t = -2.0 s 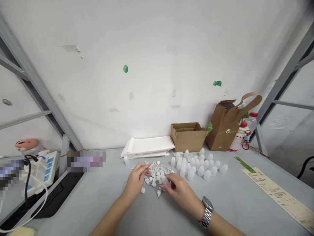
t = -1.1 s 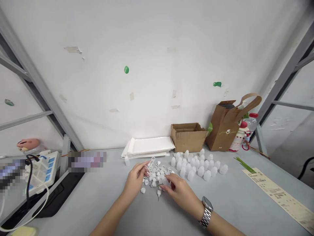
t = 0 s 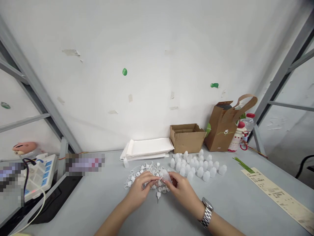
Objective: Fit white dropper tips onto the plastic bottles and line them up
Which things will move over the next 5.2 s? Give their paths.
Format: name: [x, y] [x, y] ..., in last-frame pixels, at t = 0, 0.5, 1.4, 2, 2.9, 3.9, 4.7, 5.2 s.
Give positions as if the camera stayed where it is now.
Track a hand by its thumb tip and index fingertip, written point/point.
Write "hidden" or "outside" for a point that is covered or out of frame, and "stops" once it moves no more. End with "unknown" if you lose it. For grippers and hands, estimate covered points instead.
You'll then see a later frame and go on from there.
translucent plastic bottle: [166, 176] [164, 182] [163, 182] [164, 184] [159, 186] [160, 186] [161, 184] [160, 184]
left hand: [156, 179]/[163, 179] [159, 184]/[161, 186] [154, 176]/[156, 174] [159, 178]/[157, 173] [158, 179]/[158, 172] [156, 175]/[158, 171] [156, 175]/[156, 171] [153, 172]/[158, 169]
right hand: [164, 179]/[167, 184] [162, 185]/[161, 184] [161, 186]/[162, 185] [163, 186]/[165, 190] [158, 192]/[157, 195] [163, 185]/[158, 197] [160, 184]/[159, 190] [166, 180]/[160, 194]

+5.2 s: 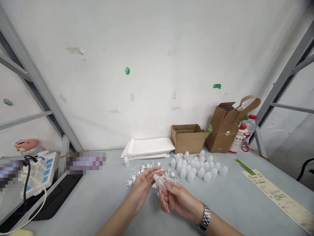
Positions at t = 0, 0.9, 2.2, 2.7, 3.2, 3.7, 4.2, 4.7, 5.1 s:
translucent plastic bottle: [161, 184] [162, 180] [161, 181] [161, 184] [166, 173] stops
white dropper tip with strap: [156, 177] [157, 174] [157, 175] [156, 177] [163, 167] stops
white dropper tip: [159, 194] [159, 194] [159, 194] [159, 194] [159, 194] [159, 194] [164, 195] [168, 203] [168, 203]
left hand: [154, 172]/[159, 168] [155, 174]/[157, 168] [154, 175]/[156, 169] [153, 172]/[159, 168] [148, 166]/[149, 166] [153, 179]/[152, 174] [156, 190]/[157, 187] [152, 185]/[155, 186] [152, 185]/[152, 183]
right hand: [166, 180]/[160, 194] [162, 179]/[162, 188] [163, 181]/[161, 191] [167, 179]/[160, 195] [170, 172]/[167, 181] stops

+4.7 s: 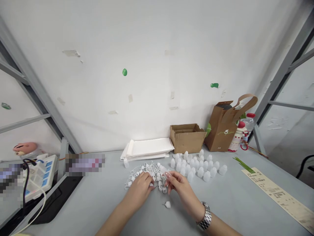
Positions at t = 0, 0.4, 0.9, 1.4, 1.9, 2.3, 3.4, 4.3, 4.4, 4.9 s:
translucent plastic bottle: [165, 172] [165, 172] [165, 172] [163, 177] [161, 181] [161, 183] [160, 180] stops
white dropper tip with strap: [162, 168] [162, 167] [162, 167] [157, 174] [155, 177] [155, 179] [155, 175] stops
white dropper tip: [168, 205] [168, 205] [164, 196] stops
left hand: [152, 186]/[155, 187] [152, 186]/[152, 184] [152, 180]/[152, 180] [155, 172]/[154, 174] [154, 172]/[154, 176] [155, 173]/[154, 174] [154, 173]/[154, 170] stops
right hand: [166, 173]/[166, 180] [167, 171]/[167, 180] [166, 172]/[166, 180] [163, 178]/[164, 181] [160, 184]/[162, 186] [163, 188]/[161, 186] [164, 176]/[161, 191] [161, 182]/[160, 186] [161, 184]/[161, 188] [164, 177]/[163, 187]

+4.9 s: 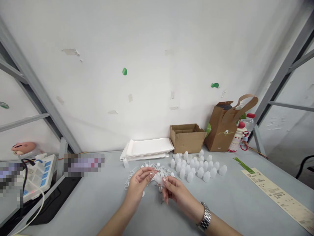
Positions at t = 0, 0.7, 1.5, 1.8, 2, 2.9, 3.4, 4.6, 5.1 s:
translucent plastic bottle: [160, 180] [160, 183] [161, 178] [168, 170] [168, 170] [161, 182] [160, 183] [163, 177] [160, 180]
white dropper tip with strap: [156, 176] [156, 178] [157, 172] [164, 164] [164, 164] [155, 178] [154, 180] [157, 173] [155, 176]
left hand: [154, 173]/[153, 170] [154, 173]/[153, 171] [153, 171]/[156, 169] [153, 170]/[159, 172] [155, 173]/[159, 174] [151, 176]/[151, 169] [148, 176]/[150, 169] [149, 174]/[152, 167] [151, 170]/[153, 173]
right hand: [163, 177]/[162, 188] [164, 177]/[160, 193] [163, 179]/[163, 188] [167, 173]/[170, 175] [167, 174]/[171, 175] [160, 187]/[166, 187] [162, 189]/[167, 189] [162, 181]/[168, 184] [159, 184]/[165, 187]

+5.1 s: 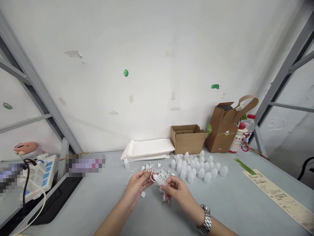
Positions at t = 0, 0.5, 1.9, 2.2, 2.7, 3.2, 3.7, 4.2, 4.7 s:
translucent plastic bottle: [161, 181] [159, 183] hidden hidden hidden hidden hidden hidden [116, 167]
white dropper tip with strap: [156, 177] [155, 178] hidden hidden hidden hidden hidden hidden [115, 163]
translucent plastic bottle: [179, 168] [179, 168] [179, 168] [179, 168] [180, 169] [180, 169] [181, 169] [175, 174] [160, 200]
left hand: [152, 170]/[154, 173] [153, 171]/[157, 175] [120, 159]/[122, 158] [120, 159]/[122, 158] [121, 159]/[122, 158] [117, 160]/[120, 159] [116, 161]/[118, 160] [117, 158]/[118, 159] [141, 168]/[142, 166]
right hand: [160, 185]/[166, 188] [159, 186]/[164, 191] [180, 165]/[180, 165] [180, 164]/[180, 165] [179, 165]/[179, 166] [179, 165]/[179, 166] [179, 164]/[179, 166] [173, 171]/[172, 170] [160, 196]/[160, 196]

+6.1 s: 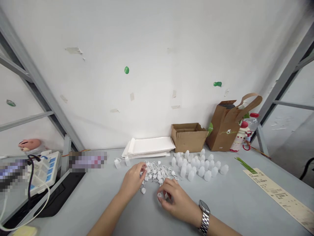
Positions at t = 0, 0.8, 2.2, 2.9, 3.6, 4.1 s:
translucent plastic bottle: [160, 198] [160, 199] [161, 195] [164, 186] [163, 182] [163, 183]
white dropper tip with strap: [145, 169] [146, 169] [147, 170] [150, 171] [160, 176] [159, 178]
left hand: [144, 171]/[146, 167] [146, 169]/[146, 169] [148, 167]/[147, 167] [151, 168]/[149, 169] [158, 178]/[162, 174] [160, 179]/[161, 176]
right hand: [162, 198]/[159, 197] [161, 203]/[156, 198] [157, 201]/[163, 200] [161, 189]/[162, 188] [162, 185]/[162, 187] [160, 187]/[159, 184]

